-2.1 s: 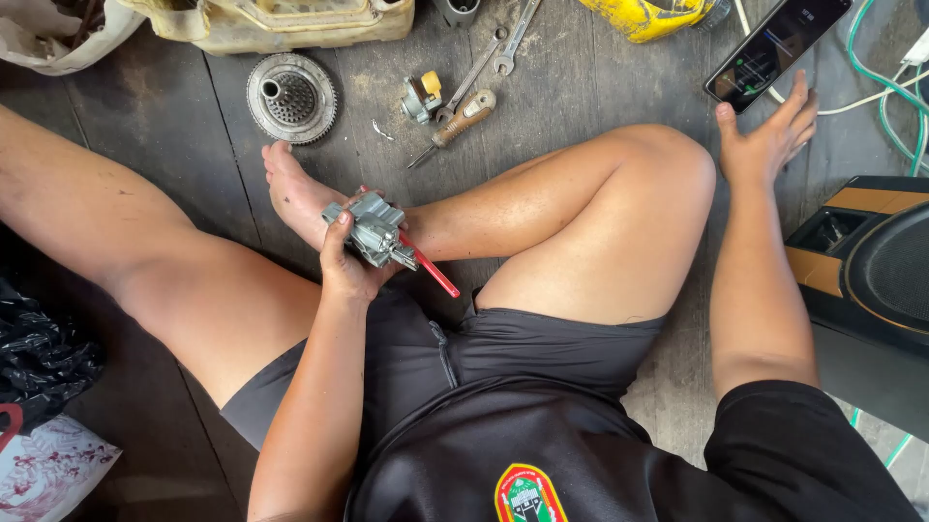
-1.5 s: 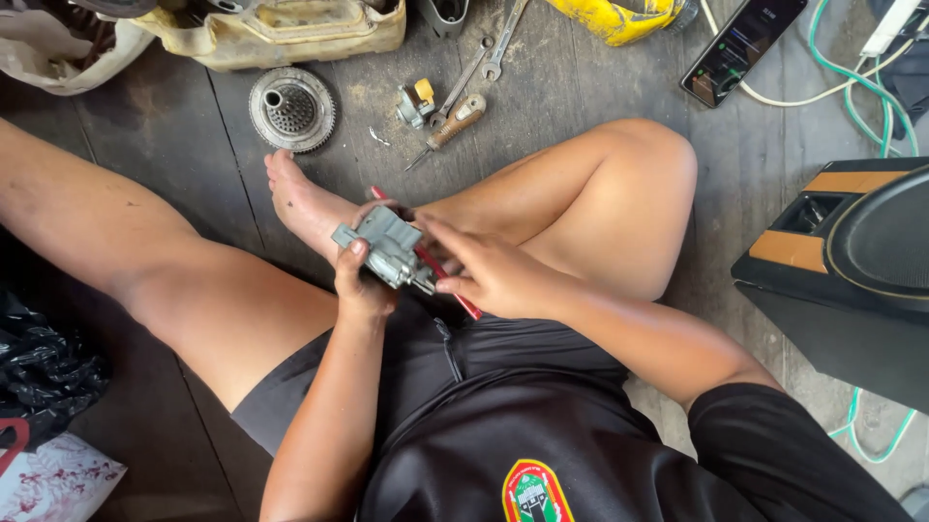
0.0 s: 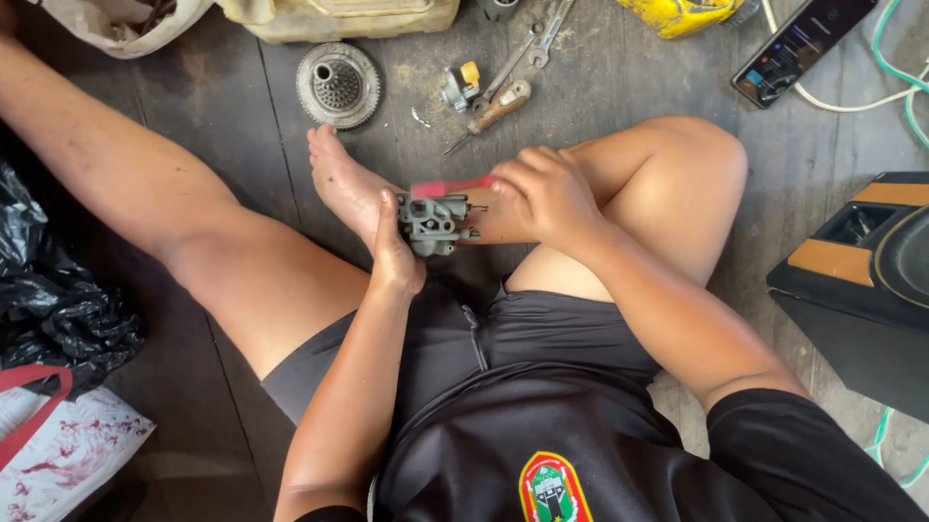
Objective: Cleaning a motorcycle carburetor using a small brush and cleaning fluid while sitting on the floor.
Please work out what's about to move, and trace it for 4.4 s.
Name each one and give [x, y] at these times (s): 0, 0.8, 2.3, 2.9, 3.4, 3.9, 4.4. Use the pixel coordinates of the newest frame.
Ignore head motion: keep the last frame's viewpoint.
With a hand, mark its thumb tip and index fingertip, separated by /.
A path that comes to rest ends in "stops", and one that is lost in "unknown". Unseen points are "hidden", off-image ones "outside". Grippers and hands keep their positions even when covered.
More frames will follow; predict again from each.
grey metal carburetor: [434, 222] [564, 186] [437, 232] [432, 235] stops
red toothbrush: [472, 184] [598, 200] [436, 260] [431, 263] [434, 265] [436, 267] [431, 260]
left hand: [378, 191]/[410, 194] [541, 142]/[533, 141] [416, 225]/[418, 216] [411, 228]/[415, 218] [413, 228]/[416, 217] [417, 230]/[419, 223] [419, 226]/[407, 217]
right hand: [495, 188]/[496, 176] [639, 197]/[632, 190] [719, 117]/[782, 80] [776, 40]/outside [779, 27]/outside [739, 89]/[831, 59] [708, 124]/[773, 88]

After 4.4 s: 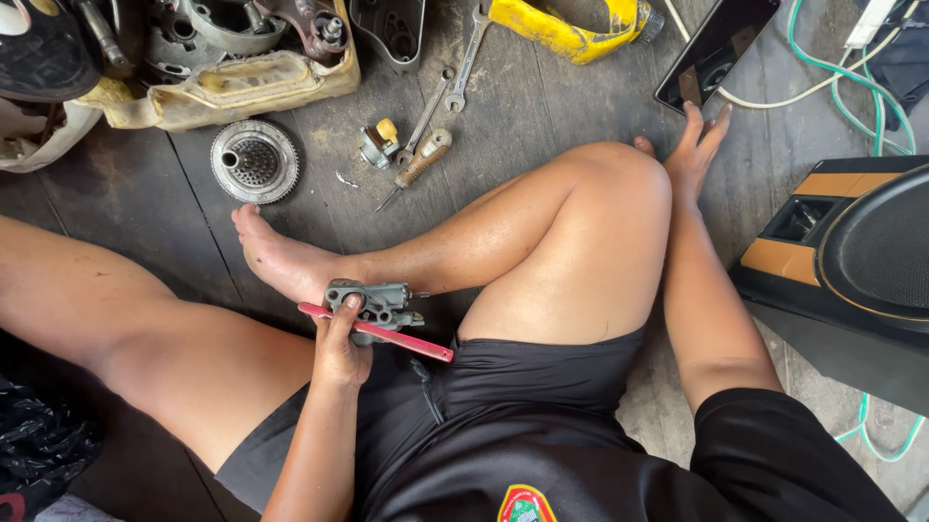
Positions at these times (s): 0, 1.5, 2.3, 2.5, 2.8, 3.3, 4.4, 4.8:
red toothbrush: [376, 331] [363, 317] stops
left hand: [357, 301]/[346, 291] [334, 292]/[344, 285] [339, 287]/[338, 289] [338, 286]/[336, 289] [337, 290]/[345, 280] [340, 285]/[338, 288] stops
right hand: [633, 141]/[684, 102] [653, 139]/[701, 81] [643, 143]/[695, 105] [644, 142]/[691, 104] [646, 137]/[696, 88] [640, 135]/[696, 102] stops

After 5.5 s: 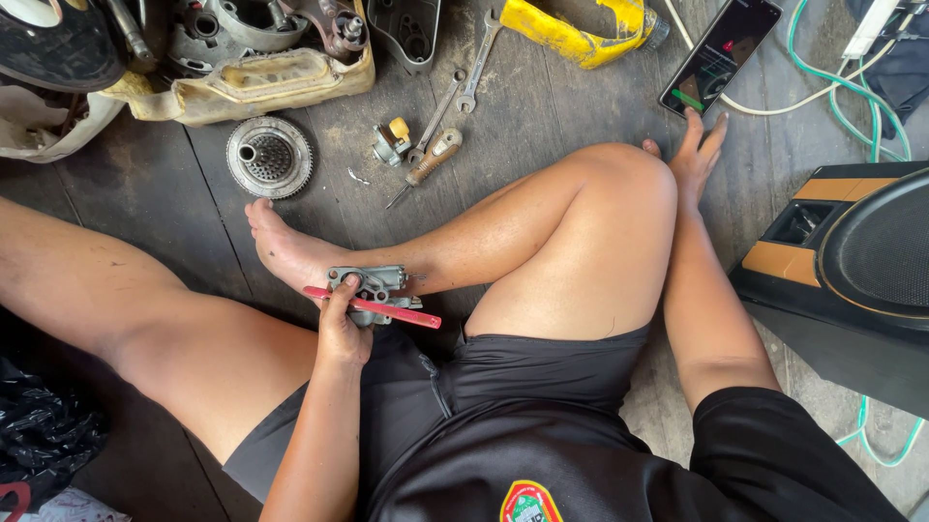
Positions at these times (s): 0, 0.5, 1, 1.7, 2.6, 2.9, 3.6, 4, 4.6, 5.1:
grey metal carburetor: [370, 291] [369, 291] [367, 293] [370, 294] [370, 294] [370, 294] [378, 298] [371, 320] [377, 307] [363, 291]
red toothbrush: [373, 306] [373, 306] [372, 308] [373, 308] [373, 308] [374, 308] [373, 329] [375, 316] [406, 321] [410, 282]
left hand: [348, 278]/[347, 278] [351, 278]/[347, 278] [343, 283]/[353, 273] [344, 284]/[355, 275] [344, 283]/[355, 276] [345, 285]/[355, 276] [384, 303]/[364, 287] [327, 315]/[354, 296] [332, 287]/[352, 278] [345, 284]/[351, 279]
right hand: [643, 144]/[688, 109] [636, 138]/[675, 99] [654, 98]/[716, 71] [649, 113]/[691, 101] [652, 136]/[705, 86] [651, 135]/[693, 76] [392, 372]/[372, 326] [410, 313]/[404, 305] [422, 316]/[426, 303] [434, 282]/[434, 271]

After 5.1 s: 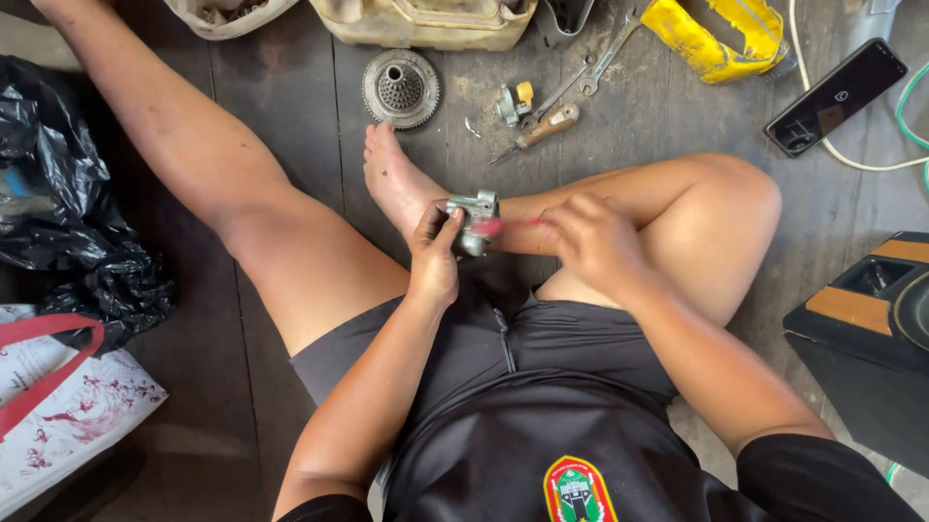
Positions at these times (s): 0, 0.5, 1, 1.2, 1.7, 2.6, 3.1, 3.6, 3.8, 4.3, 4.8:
grey metal carburetor: [470, 222] [477, 220] [490, 258] [488, 259] [465, 246] stops
red toothbrush: [520, 225] [512, 223] [508, 242] [508, 249] [498, 231] [501, 241] [504, 237] [503, 238] stops
left hand: [458, 209]/[461, 208] [451, 208]/[468, 209] [490, 241]/[483, 240] [484, 239]/[485, 252] [445, 221]/[458, 227] [452, 221]/[464, 230] [454, 219]/[465, 229] [452, 219]/[466, 230] stops
right hand: [545, 230]/[545, 221] [536, 226]/[537, 221] [530, 247]/[535, 239] [556, 271]/[547, 251] [783, 140]/[858, 107] [788, 116]/[884, 103] [759, 164]/[829, 129] [759, 166]/[809, 126] [757, 159]/[809, 130] [759, 171]/[794, 119] [757, 173]/[826, 144]

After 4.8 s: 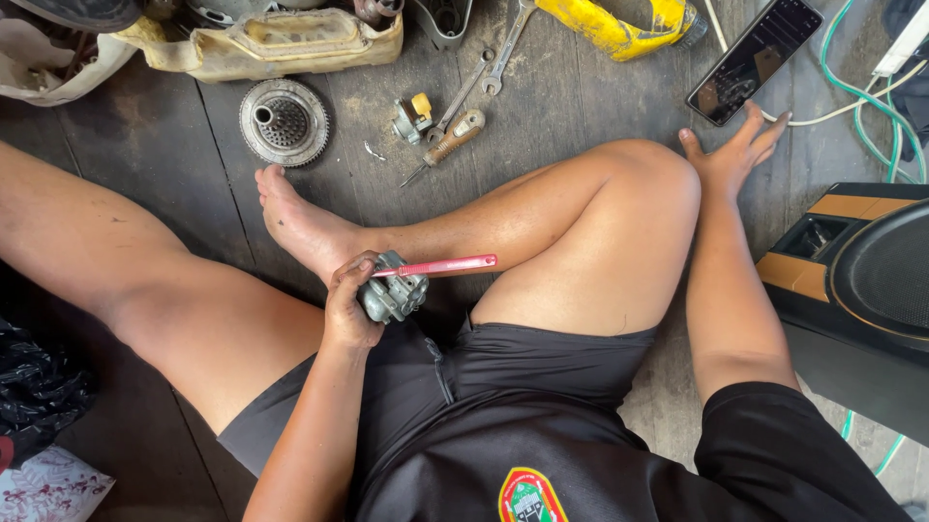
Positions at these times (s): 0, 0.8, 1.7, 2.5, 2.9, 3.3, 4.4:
right hand: [687, 139]/[747, 100] [687, 143]/[748, 99] [672, 143]/[730, 107] [683, 158]/[735, 111] [640, 169]/[656, 141] [701, 137]/[758, 100] [738, 75]/[754, 81]

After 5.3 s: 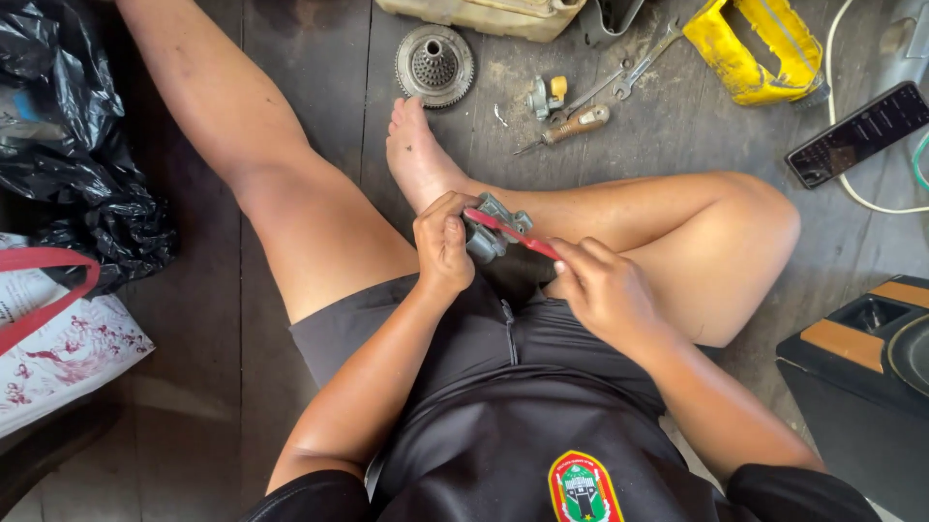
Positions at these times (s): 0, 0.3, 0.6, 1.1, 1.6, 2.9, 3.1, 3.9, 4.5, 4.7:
grey metal carburetor: [491, 229] [477, 212] [481, 220] [483, 216] [502, 230] [485, 225] stops
red toothbrush: [523, 239] [520, 260] [535, 252] [524, 262] [500, 250] [480, 239] [479, 239] [480, 239] [468, 241] [469, 241]
left hand: [448, 216]/[485, 212] [414, 193]/[472, 206] [421, 191]/[475, 202] [421, 184]/[467, 193] [471, 194]/[484, 204] [451, 190]/[471, 203] [451, 191]/[472, 202] [453, 192]/[474, 203] [440, 186]/[467, 201] [441, 185]/[468, 199]
right hand: [562, 267]/[547, 247] [557, 285]/[541, 261] [571, 275]/[557, 255] [563, 277]/[550, 259] [668, 230]/[682, 215] [806, 175]/[904, 168] [795, 192]/[883, 171] [788, 205]/[874, 187] [785, 198]/[852, 195] [791, 192]/[847, 192]

